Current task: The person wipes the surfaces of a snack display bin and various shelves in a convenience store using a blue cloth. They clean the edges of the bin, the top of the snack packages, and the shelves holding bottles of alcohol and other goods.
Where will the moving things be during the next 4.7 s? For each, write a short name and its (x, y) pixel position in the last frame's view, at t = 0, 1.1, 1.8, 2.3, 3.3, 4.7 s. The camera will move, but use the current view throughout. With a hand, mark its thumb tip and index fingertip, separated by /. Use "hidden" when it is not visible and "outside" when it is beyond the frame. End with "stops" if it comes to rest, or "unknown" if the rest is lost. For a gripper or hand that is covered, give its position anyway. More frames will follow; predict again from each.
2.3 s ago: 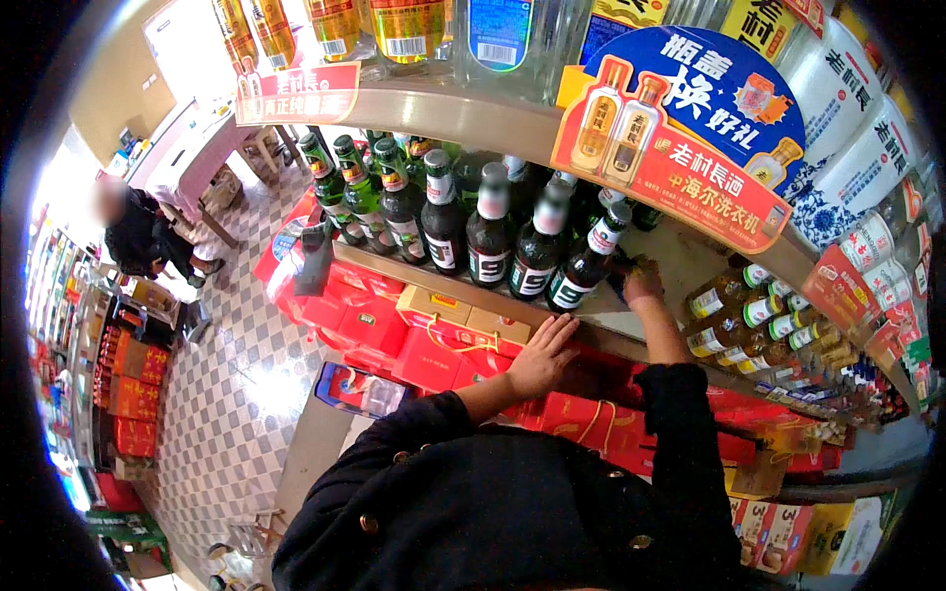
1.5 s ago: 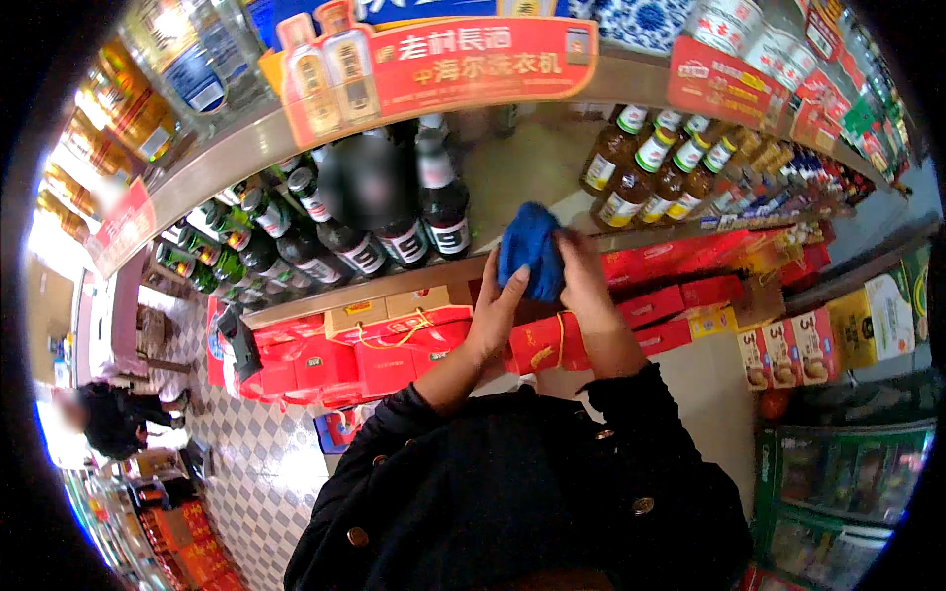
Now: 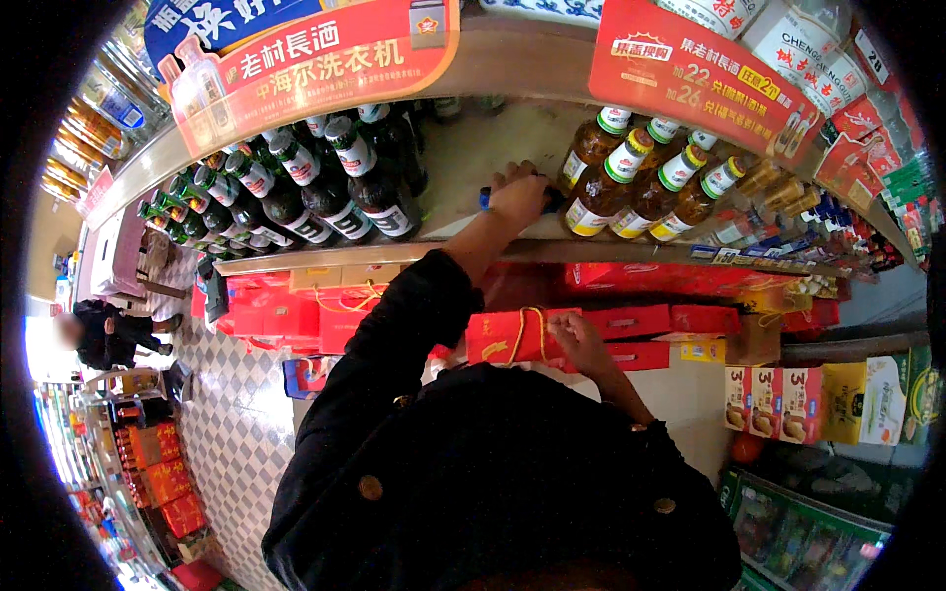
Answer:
left hand: (543, 202)/(548, 188) (573, 149)/(577, 141) (538, 151)/(542, 145) (519, 150)/(521, 144) (513, 149)/(512, 144) (510, 172)/(508, 166)
right hand: (556, 326)/(553, 325) (610, 365)/(608, 353) (628, 355)/(630, 345) (634, 376)/(638, 370) (642, 382)/(644, 376) (621, 346)/(618, 344)

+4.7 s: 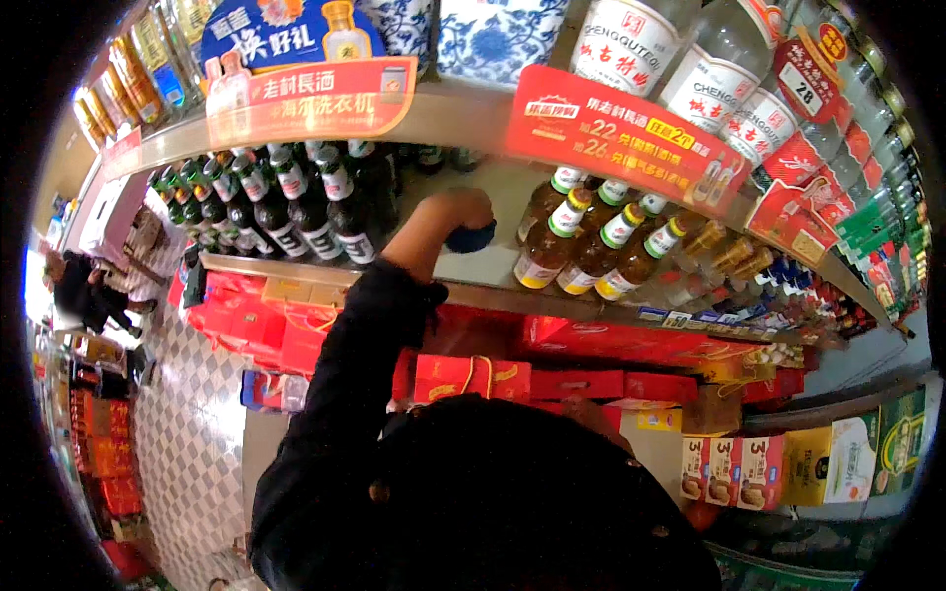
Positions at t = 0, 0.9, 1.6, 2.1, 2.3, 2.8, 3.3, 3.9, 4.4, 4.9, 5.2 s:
blue cloth: (470, 235) (451, 276) (509, 218) (423, 191) (422, 213) (421, 273) (449, 262) (502, 332) (566, 320) (625, 375) (526, 374)
left hand: (475, 225)/(475, 219) (425, 297)/(429, 271) (425, 330)/(422, 293) (417, 326)/(423, 298) (415, 327)/(425, 303) (414, 321)/(417, 305) (420, 331)/(416, 315) (417, 336)/(425, 327) (478, 339)/(483, 321) (495, 378)/(502, 354) (521, 377)/(512, 350)
right hand: (566, 401)/(564, 400) (452, 265)/(470, 241) (467, 181)/(478, 160) (424, 175)/(423, 155) (409, 179)/(413, 164) (444, 271)/(425, 266) (455, 270)/(449, 262) (504, 349)/(500, 326) (575, 332)/(571, 314) (630, 358)/(636, 352) (549, 358)/(539, 356)

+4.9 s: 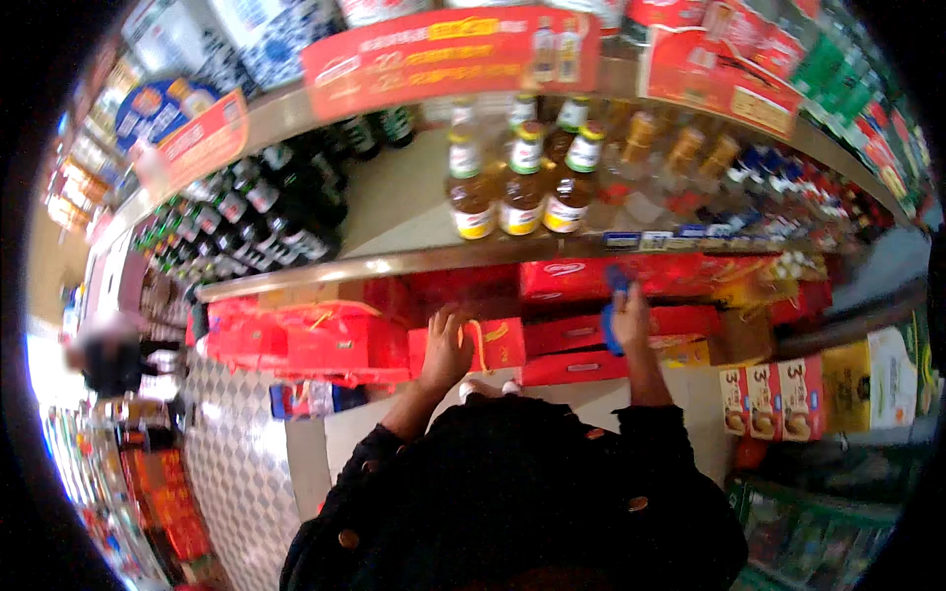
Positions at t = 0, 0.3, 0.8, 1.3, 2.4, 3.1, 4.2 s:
blue cloth: (613, 310) (498, 329) (442, 333) (506, 326) (659, 327) (623, 322) (598, 330)
left hand: (467, 339)/(467, 314) (492, 333)/(480, 308) (430, 323)/(428, 318) (482, 324)/(470, 320) (640, 329)/(630, 308) (622, 329)/(612, 313) (572, 328)/(562, 314)
right hand: (614, 291)/(620, 284) (515, 307)/(509, 307) (453, 321)/(452, 321) (532, 322)/(529, 305) (640, 328)/(635, 306) (644, 304)/(626, 310) (608, 322)/(590, 312)

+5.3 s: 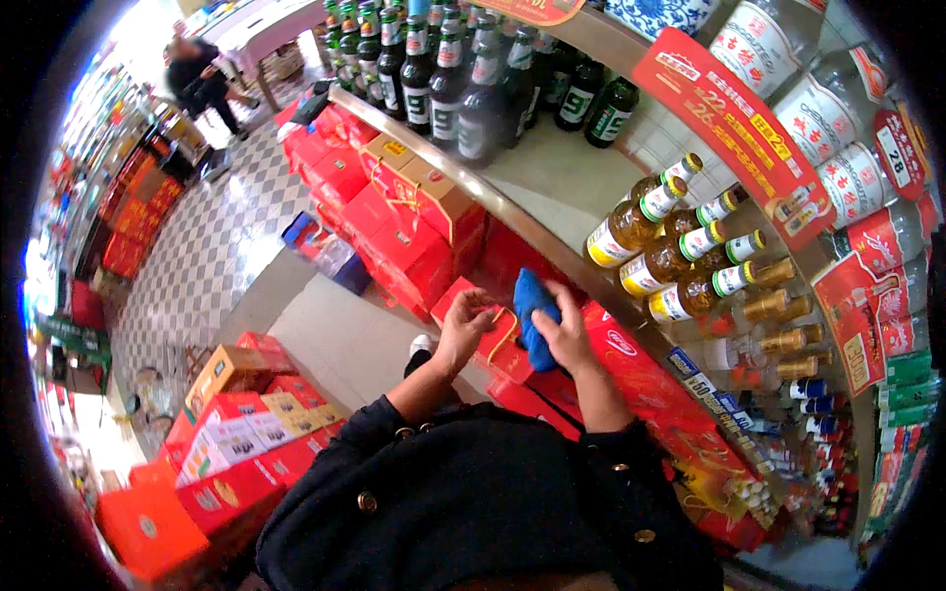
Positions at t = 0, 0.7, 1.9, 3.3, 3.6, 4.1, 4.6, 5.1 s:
blue cloth: (534, 316) (534, 173) (633, 217) (480, 227) (537, 282) (837, 355) (823, 300) (859, 408)
left hand: (492, 312)/(486, 294) (483, 230)/(493, 210) (473, 229)/(491, 224) (471, 237)/(475, 230) (477, 260)/(477, 251) (476, 274)/(483, 262) (506, 292)/(516, 283) (476, 290)/(484, 282)
right hand: (539, 311)/(545, 283) (539, 187)/(536, 180) (622, 166)/(640, 162) (480, 227)/(496, 206) (546, 275)/(563, 252) (827, 357)/(855, 349) (806, 334)/(832, 305) (839, 431)/(863, 412)

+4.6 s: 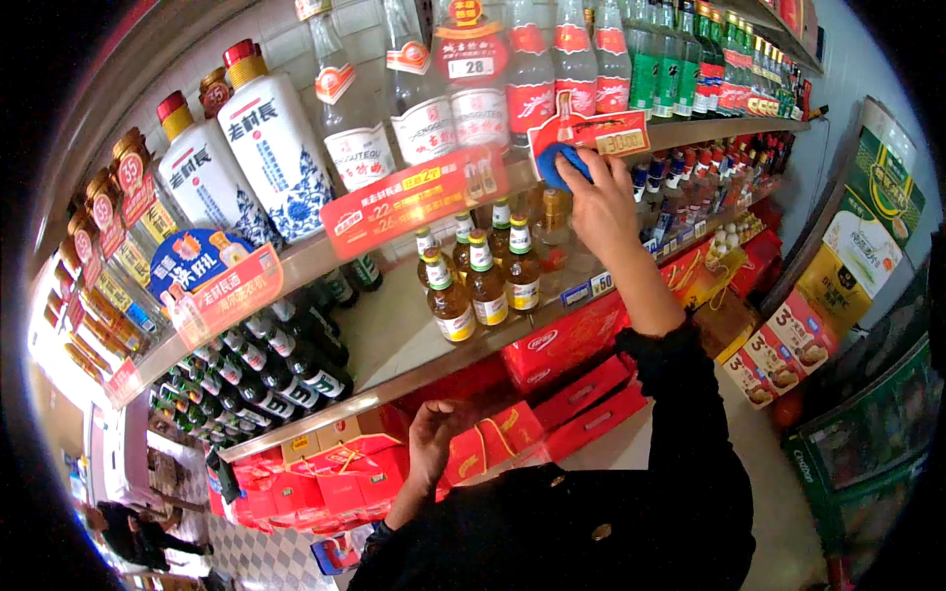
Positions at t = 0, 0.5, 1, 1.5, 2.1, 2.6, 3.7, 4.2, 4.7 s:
blue cloth: (559, 165) (670, 135) (702, 200) (647, 135) (692, 133) (737, 125) (781, 127) (791, 127) hidden
left hand: (453, 421)/(449, 411) (443, 442)/(439, 433) (479, 421)/(477, 412) (535, 389)/(532, 380) (610, 356)/(608, 346) (663, 337)/(661, 331) (731, 170)/(737, 158) (731, 148)/(743, 129) (719, 145)/(738, 126)
right hand: (580, 190)/(565, 159) (682, 160)/(675, 132) (713, 193)/(700, 177) (655, 162)/(660, 136) (693, 152)/(690, 130) (735, 146)/(736, 124) (778, 141)/(781, 125) (787, 139)/(792, 123) (790, 133)/(793, 121)

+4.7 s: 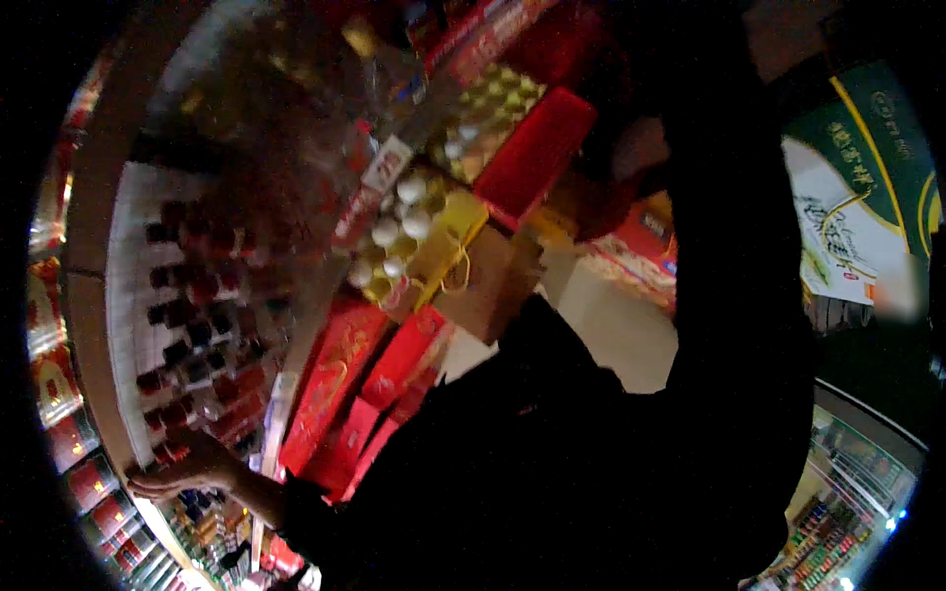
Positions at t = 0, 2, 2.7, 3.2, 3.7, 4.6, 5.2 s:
blue cloth: hidden outside (439, 83) outside outside (547, 27) (481, 81)
left hand: (158, 421)/(132, 471) (164, 447)/(139, 486) (174, 442)/(142, 472) (176, 437)/(146, 483) (166, 414)/(131, 479) (172, 436)/(147, 486) (173, 432)/(139, 481)

